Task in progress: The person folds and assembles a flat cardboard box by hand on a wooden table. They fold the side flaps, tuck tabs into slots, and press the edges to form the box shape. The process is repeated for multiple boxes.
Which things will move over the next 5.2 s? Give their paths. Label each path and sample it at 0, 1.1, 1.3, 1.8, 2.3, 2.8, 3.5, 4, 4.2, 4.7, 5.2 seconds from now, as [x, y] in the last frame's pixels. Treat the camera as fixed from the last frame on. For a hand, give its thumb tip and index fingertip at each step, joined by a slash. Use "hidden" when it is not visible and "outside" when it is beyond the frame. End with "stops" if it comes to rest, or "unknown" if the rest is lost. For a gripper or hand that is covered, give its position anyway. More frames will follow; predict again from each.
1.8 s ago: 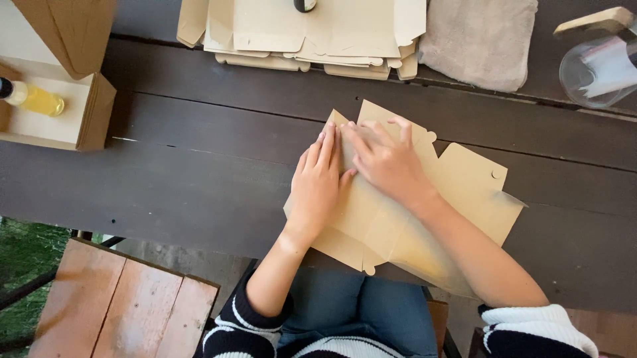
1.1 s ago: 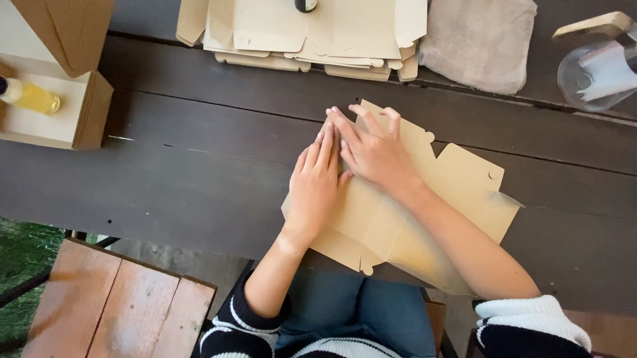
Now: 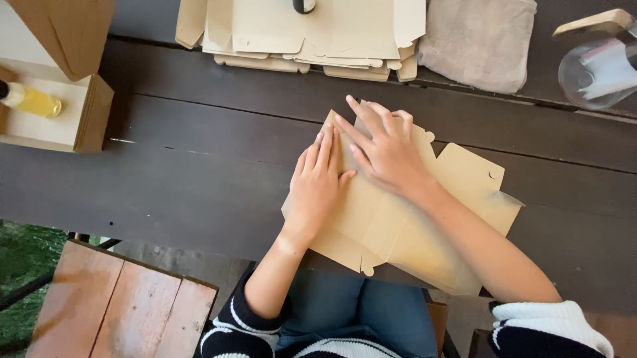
flat brown cardboard box blank: [396, 204] [403, 209] [405, 208] [412, 209] [410, 206] [405, 204] [403, 203] [401, 204] stops
left hand: [357, 172]/[338, 134] [360, 176]/[336, 129] [356, 178]/[333, 138] [350, 180]/[350, 121] [348, 134]/[346, 125] [364, 143]/[364, 136] [362, 155]/[363, 143] [375, 152]/[345, 85] [375, 154]/[344, 87] [371, 156]/[341, 87] [370, 154]/[341, 86]
right hand: [355, 142]/[335, 119] [394, 168]/[382, 141] [404, 158]/[404, 126] [408, 160]/[415, 129] [407, 158]/[405, 140] [391, 164]/[385, 162] [403, 146]/[407, 143] [396, 147]/[409, 137] [387, 144]/[403, 135] [353, 128]/[373, 127] [363, 135]/[384, 130]

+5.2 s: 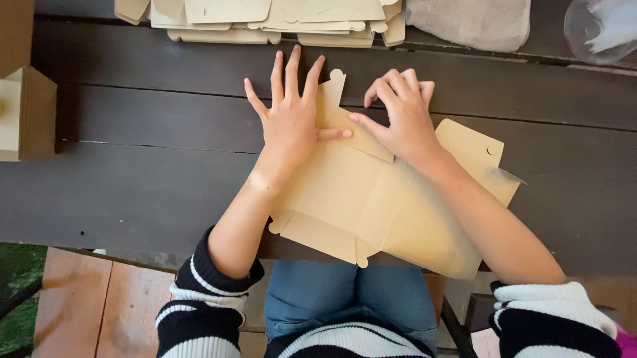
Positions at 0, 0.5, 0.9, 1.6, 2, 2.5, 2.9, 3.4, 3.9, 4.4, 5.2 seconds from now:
left hand: [357, 133]/[318, 58] [358, 134]/[321, 59] [360, 135]/[321, 59] [356, 137]/[329, 59] [356, 135]/[328, 60] [356, 136]/[325, 52] [363, 157]/[365, 112] [355, 111]/[354, 105] [353, 113]/[348, 110] [352, 115]/[345, 114] [350, 109]/[347, 116]
right hand: [348, 114]/[372, 107] [385, 135]/[389, 109] [383, 133]/[388, 109] [340, 113]/[369, 101] [336, 111]/[363, 97] [381, 130]/[390, 98] [396, 131]/[391, 109] [396, 137]/[393, 110] [335, 282]/[317, 267] [342, 254]/[327, 237] [351, 268]/[306, 253]

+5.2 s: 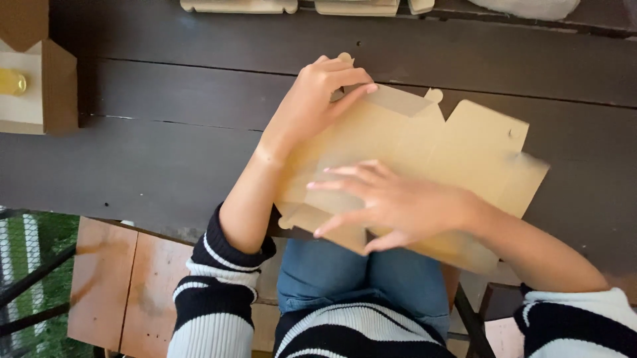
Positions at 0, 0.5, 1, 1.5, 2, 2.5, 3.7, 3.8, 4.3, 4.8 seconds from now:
flat brown cardboard box blank: [406, 171] [405, 170] [398, 170] [385, 164] [376, 164] [387, 168] [379, 168] stops
left hand: [371, 85]/[367, 92] [370, 90]/[365, 96] [358, 94]/[360, 96] [322, 84]/[334, 90] [310, 78]/[324, 83] [366, 147]/[374, 116] [399, 168]/[390, 132] stops
right hand: [364, 252]/[318, 235] [297, 249]/[295, 215] [391, 140]/[375, 114] [413, 109]/[422, 64] [405, 105]/[407, 97] [403, 116]/[407, 128] [399, 110]/[406, 88] [396, 112]/[405, 88] [381, 114]/[405, 89] [395, 114]/[406, 86]

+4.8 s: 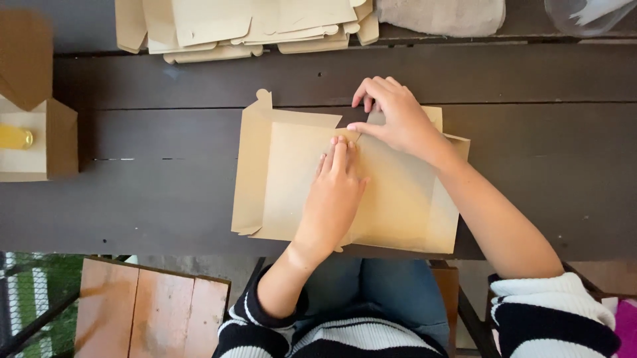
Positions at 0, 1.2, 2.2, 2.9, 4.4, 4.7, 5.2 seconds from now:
left hand: [366, 181]/[352, 149] [364, 183]/[350, 148] [366, 180]/[353, 146] [362, 178]/[352, 146] [367, 168]/[361, 135] [367, 164]/[358, 136] [363, 159]/[356, 133]
right hand: [355, 132]/[358, 107] [353, 133]/[358, 106] [350, 132]/[358, 106] [359, 131]/[358, 106] [372, 131]/[366, 110] [408, 128]/[407, 101] [418, 135]/[418, 110]

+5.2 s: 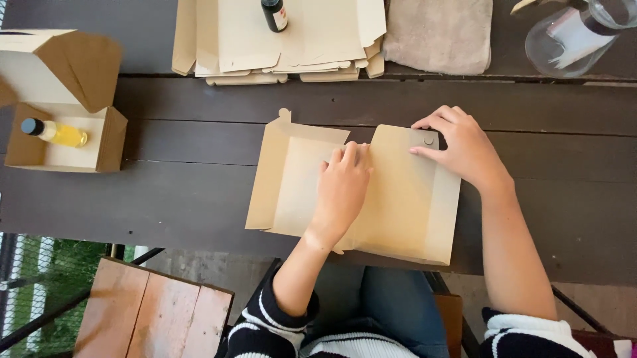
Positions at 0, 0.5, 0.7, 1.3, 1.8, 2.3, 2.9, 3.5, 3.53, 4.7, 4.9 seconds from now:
flat brown cardboard box blank: [354, 192] [354, 193] [354, 193] [354, 194] [354, 193] [356, 193] [319, 183] [308, 185] stops
left hand: [369, 173]/[364, 150] [370, 174]/[360, 154] [373, 176]/[360, 154] [388, 185]/[363, 153] [388, 186]/[364, 159] [387, 197]/[365, 157] [385, 210]/[370, 165] [369, 206]/[339, 159] [367, 208]/[339, 156] [377, 207]/[368, 151] [379, 206]/[369, 152]
right hand: [417, 152]/[417, 131] [417, 153]/[417, 132] [416, 152]/[417, 132] [413, 151]/[413, 132] [412, 150]/[411, 130] [414, 150]/[412, 129] [372, 138]/[375, 143] [358, 167]/[348, 150] [357, 167]/[347, 150] [382, 177]/[377, 151] [374, 180]/[372, 152]

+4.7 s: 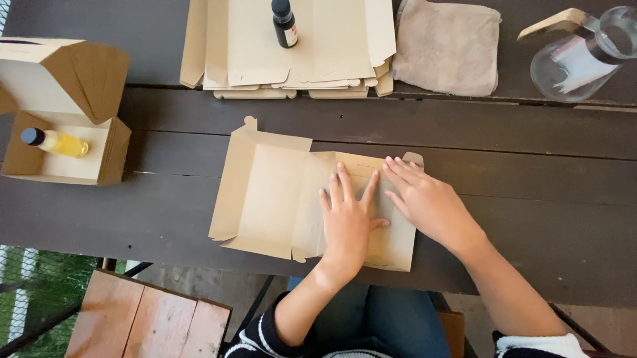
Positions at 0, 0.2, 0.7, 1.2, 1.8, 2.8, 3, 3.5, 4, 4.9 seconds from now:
left hand: [385, 225]/[377, 169] [387, 224]/[378, 170] [384, 222]/[372, 181] [381, 220]/[363, 182] [382, 223]/[366, 185] [388, 223]/[376, 178] [384, 223]/[368, 184] [380, 219]/[360, 184] [388, 225]/[375, 176] [389, 224]/[378, 175]
right hand: [391, 195]/[386, 169] [383, 198]/[381, 170] [364, 194]/[356, 163] [338, 188]/[327, 156] [356, 191]/[341, 161] [368, 195]/[354, 169] [352, 191]/[337, 166] [334, 189]/[319, 160] [374, 194]/[360, 165] [379, 195]/[363, 167]

